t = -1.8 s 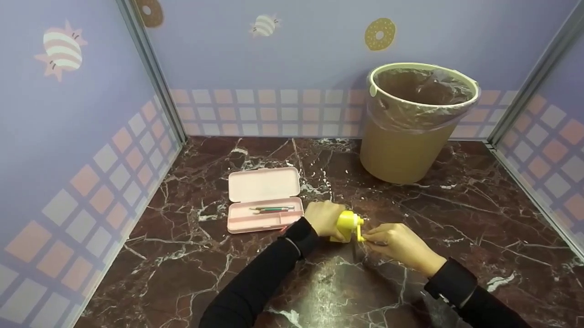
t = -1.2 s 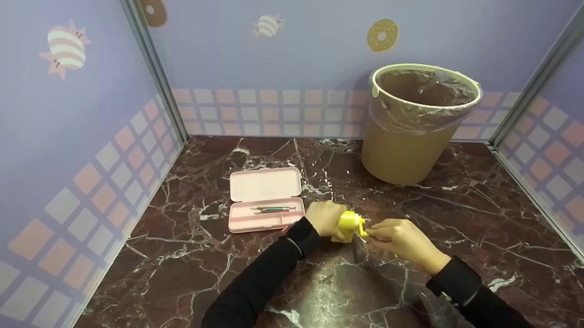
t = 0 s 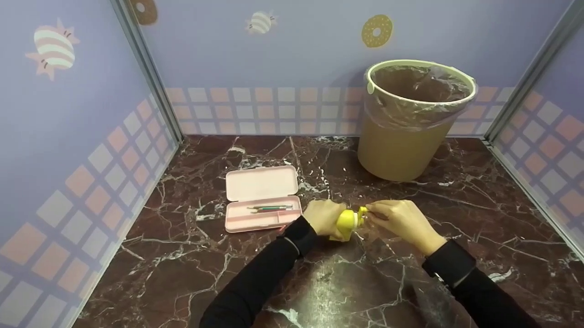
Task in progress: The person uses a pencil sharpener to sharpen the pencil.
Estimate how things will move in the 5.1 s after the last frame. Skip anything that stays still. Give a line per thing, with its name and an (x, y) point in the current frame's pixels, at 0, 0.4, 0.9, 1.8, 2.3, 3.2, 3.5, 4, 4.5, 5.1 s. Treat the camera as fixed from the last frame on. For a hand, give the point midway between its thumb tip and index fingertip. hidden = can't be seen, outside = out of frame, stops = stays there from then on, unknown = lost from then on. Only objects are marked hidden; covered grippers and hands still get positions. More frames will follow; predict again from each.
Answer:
right hand: (364, 209) (361, 201) (361, 201) (360, 203) (359, 212) (356, 231) (356, 234) (356, 237) (362, 240) (364, 226)

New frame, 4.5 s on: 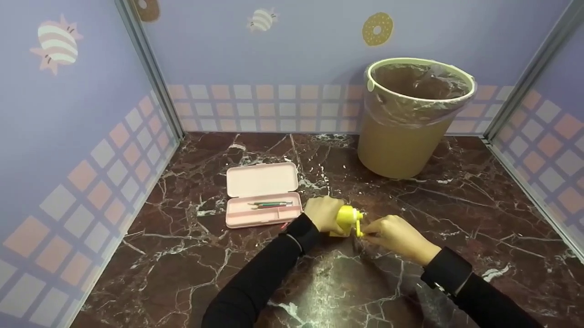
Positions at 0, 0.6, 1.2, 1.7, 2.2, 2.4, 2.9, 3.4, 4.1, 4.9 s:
right hand: (361, 235) (363, 221) (360, 199) (358, 200) (359, 205) (360, 209) (358, 226) (357, 232) (362, 233) (365, 207)

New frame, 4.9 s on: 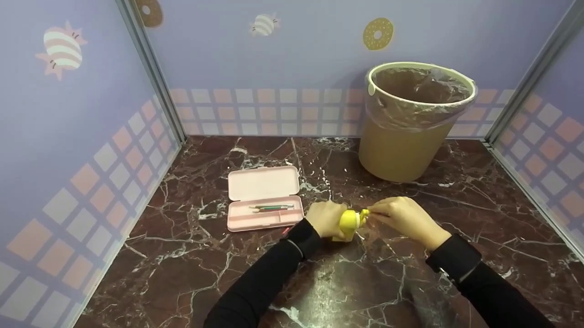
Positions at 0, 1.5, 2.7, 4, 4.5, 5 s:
right hand: (366, 211) (363, 225) (367, 224) (358, 207) (361, 224) (358, 235)

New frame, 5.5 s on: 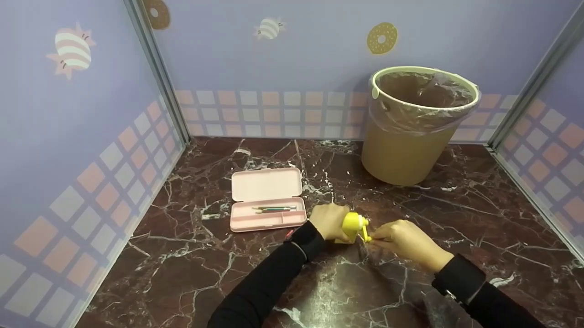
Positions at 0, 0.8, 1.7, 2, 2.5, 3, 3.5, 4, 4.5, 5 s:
right hand: (366, 238) (366, 206) (363, 224) (360, 233) (363, 241) (369, 231) (368, 212) (363, 206) (362, 223) (360, 233)

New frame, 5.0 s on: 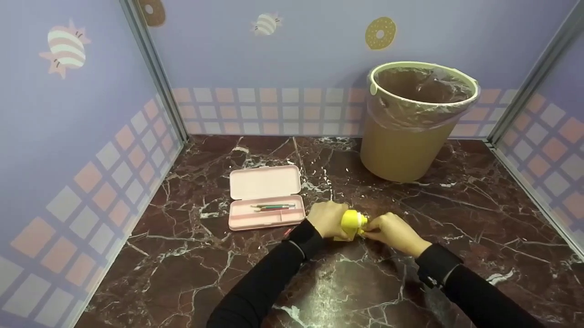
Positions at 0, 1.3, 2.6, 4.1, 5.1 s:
right hand: (359, 231) (364, 203) (359, 231) (367, 207) (361, 226)

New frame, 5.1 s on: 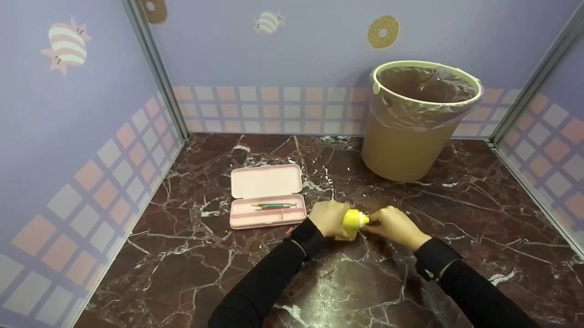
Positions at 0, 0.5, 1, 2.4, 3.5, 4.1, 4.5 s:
red pencil: (290, 231) (290, 231) hidden hidden (323, 214) stops
left hand: (343, 223) (343, 223) (344, 223) (341, 208) (320, 212) stops
right hand: (363, 226) (361, 231) (364, 226) (354, 214) stops

